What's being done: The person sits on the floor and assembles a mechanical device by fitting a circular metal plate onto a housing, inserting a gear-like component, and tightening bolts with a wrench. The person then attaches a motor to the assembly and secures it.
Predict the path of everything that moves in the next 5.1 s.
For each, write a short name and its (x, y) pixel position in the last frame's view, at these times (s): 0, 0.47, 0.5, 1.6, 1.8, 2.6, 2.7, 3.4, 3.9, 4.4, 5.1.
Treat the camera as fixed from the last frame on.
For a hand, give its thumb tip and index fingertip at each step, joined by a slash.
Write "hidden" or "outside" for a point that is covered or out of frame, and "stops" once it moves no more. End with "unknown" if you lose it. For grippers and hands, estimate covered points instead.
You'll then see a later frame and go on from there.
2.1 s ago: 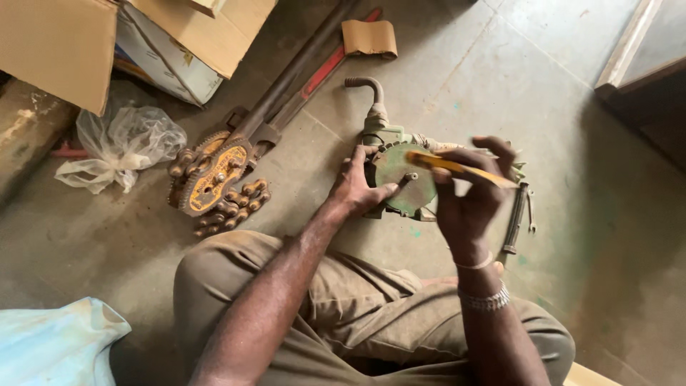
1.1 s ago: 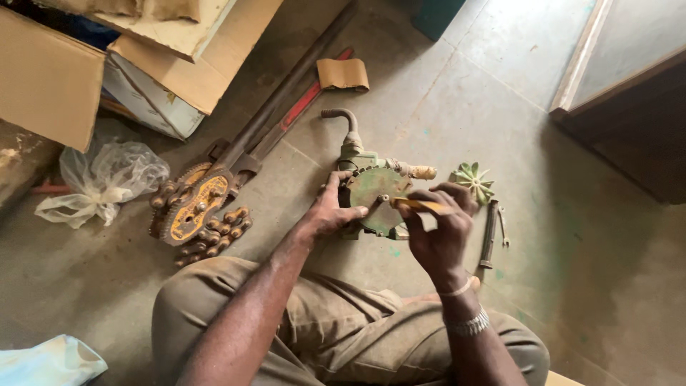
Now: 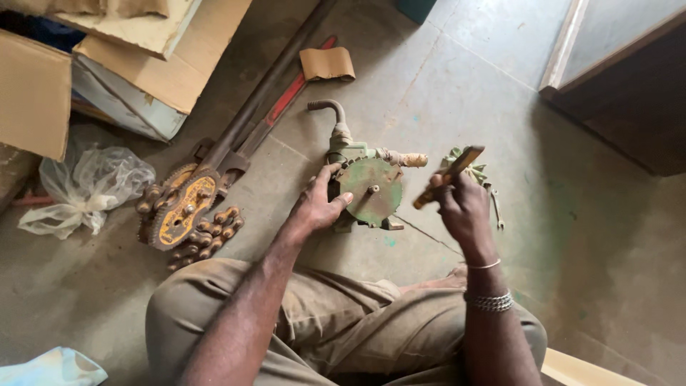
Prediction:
yellow metal chisel-like tool: (448, 176) (412, 212) (411, 211) (409, 221) stops
left hand: (350, 197)/(336, 164) (358, 179)/(351, 175) (358, 179)/(352, 175) (346, 180)/(347, 174) (344, 180)/(347, 174) (345, 179)/(346, 174) (345, 180)/(346, 174) (344, 180)/(346, 174) (345, 180)/(346, 174) (333, 184)/(342, 172) (336, 185)/(342, 173)
right hand: (438, 179)/(435, 182) (412, 219)/(426, 219) (412, 217)/(426, 216) (406, 184)/(407, 174) (404, 182)/(404, 173) (402, 184)/(404, 177) (402, 185)/(406, 177) (394, 180)/(409, 180) stops

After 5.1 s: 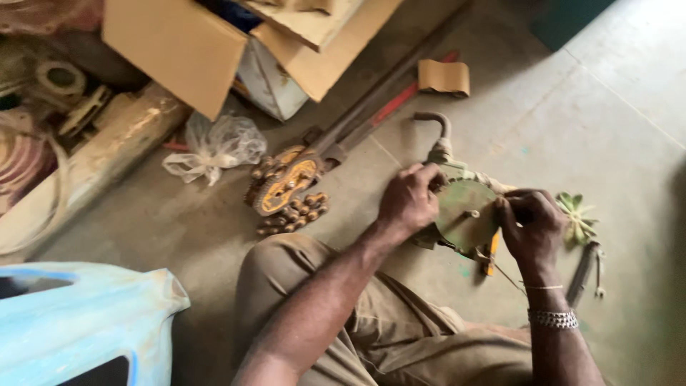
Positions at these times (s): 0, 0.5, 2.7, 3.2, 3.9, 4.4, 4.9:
knotted clear plastic bag: (218, 148) (218, 148) (200, 237) (188, 247) stops
small red T-handle key: (176, 146) (176, 146) (176, 146) (213, 173) (384, 176) (394, 184) (399, 181)
left hand: (430, 191)/(439, 180) (430, 190)/(437, 179) (189, 204)/(174, 191) (214, 170)/(203, 176) (364, 187)/(358, 186) (396, 196)/(382, 185) (418, 305)/(415, 306)

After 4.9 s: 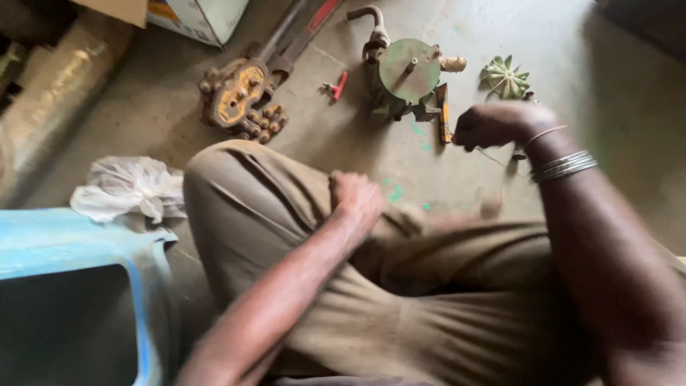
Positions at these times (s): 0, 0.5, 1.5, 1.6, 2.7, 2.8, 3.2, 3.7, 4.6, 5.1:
yellow metal chisel-like tool: (444, 114) (444, 114) (444, 114) (444, 114) (444, 114) (444, 114) (444, 114) (444, 114) (434, 137) (532, 93)
green pump motor with round end plate: (405, 73) (405, 73) (405, 73) (405, 73) (405, 73) (405, 73) (405, 73) (405, 73) (402, 111) (413, 111)
left hand: (366, 201)/(364, 205) (354, 252)/(352, 256) (103, 111)/(67, 101) (60, 104)/outside (55, 114)/(7, 91) (89, 108)/(46, 94) (323, 186)/(320, 160) (384, 193)/(389, 165) (396, 143)/(394, 76) (413, 144)/(401, 81)
right hand: (457, 144)/(458, 148) (486, 182)/(488, 171) (432, 175)/(436, 150) (427, 171)/(432, 148) (409, 183)/(415, 169) (410, 182)/(415, 168) (425, 185)/(426, 170) (453, 171)/(452, 146) (426, 152)/(438, 147) (506, 109)/(525, 104)

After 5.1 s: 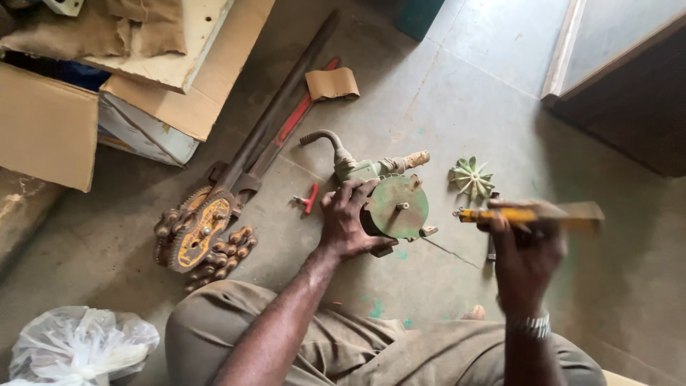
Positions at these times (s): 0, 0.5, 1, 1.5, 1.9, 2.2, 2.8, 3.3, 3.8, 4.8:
yellow metal chisel-like tool: (525, 217) (451, 225) (421, 227) (386, 198) (403, 176) (439, 194) (441, 235) (442, 257) stops
green pump motor with round end plate: (392, 205) (394, 204) (389, 200) (374, 198) (379, 200) (385, 203) (389, 200) (394, 208) (393, 199) (389, 198)
small silver spanner: (508, 218) (508, 218) (508, 218) (508, 218) (508, 218) (508, 218) (508, 218) (508, 211) (514, 216) (431, 180)
left hand: (396, 245)/(375, 180) (382, 239)/(387, 198) (385, 220)/(358, 172) (388, 227)/(348, 180) (386, 227)/(351, 178) (386, 226)/(351, 178) (393, 224)/(359, 178) (404, 223)/(393, 186) (421, 181)/(418, 171) (419, 193)/(411, 174)
right hand: (495, 220)/(514, 211) (433, 226)/(449, 215) (406, 228)/(414, 216) (382, 198)/(385, 189) (397, 179)/(404, 168) (431, 197)/(440, 189) (450, 239)/(457, 237) (496, 225)/(504, 220) (501, 224)/(510, 222) (427, 177)/(433, 180)

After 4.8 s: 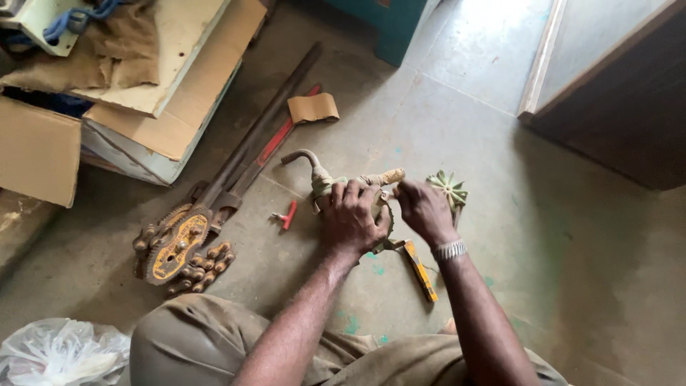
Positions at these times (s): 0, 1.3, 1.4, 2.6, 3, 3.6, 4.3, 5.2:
small silver spanner: (397, 194) (405, 200) (404, 192) (393, 197) (399, 192) (391, 188) (411, 202) (400, 192)
right hand: (395, 192)/(401, 194) (402, 196)/(405, 195) (404, 189)/(406, 188) (394, 194)/(403, 206) (403, 179)/(415, 188) (392, 169)/(402, 176) (421, 196)/(419, 200) (410, 185)/(411, 189)

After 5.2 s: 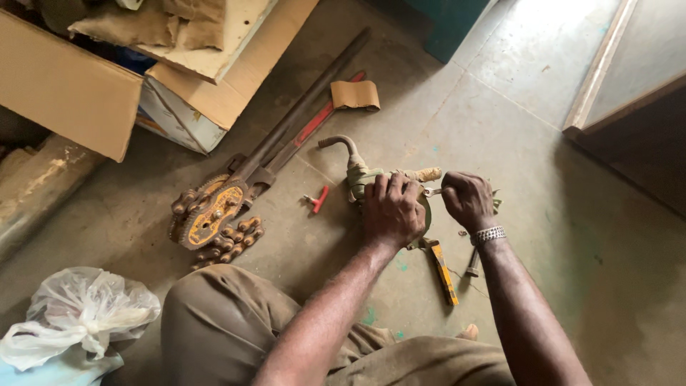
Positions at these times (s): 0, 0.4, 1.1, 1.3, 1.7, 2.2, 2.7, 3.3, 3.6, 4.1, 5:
small silver spanner: (441, 191) (440, 194) (433, 183) (433, 183) (433, 184) (436, 188) (439, 192) (457, 196) (437, 184) (438, 189) (449, 186)
left hand: (414, 201)/(414, 190) (413, 201)/(412, 190) (415, 202)/(412, 189) (416, 203)/(412, 187) (417, 202)/(416, 191) (415, 202)/(412, 181) (411, 193)/(411, 179) (409, 194)/(410, 180) (411, 192)/(411, 175) (409, 193)/(409, 183) (412, 191)/(411, 177)
right hand: (449, 185)/(449, 189) (449, 192)/(450, 198) (435, 173)/(441, 172) (429, 173)/(423, 165) (438, 172)/(424, 160) (421, 170)/(410, 158) (446, 184)/(449, 181) (468, 190)/(462, 196) (445, 171)/(451, 172) (444, 175)/(446, 170) (460, 177)/(460, 183)

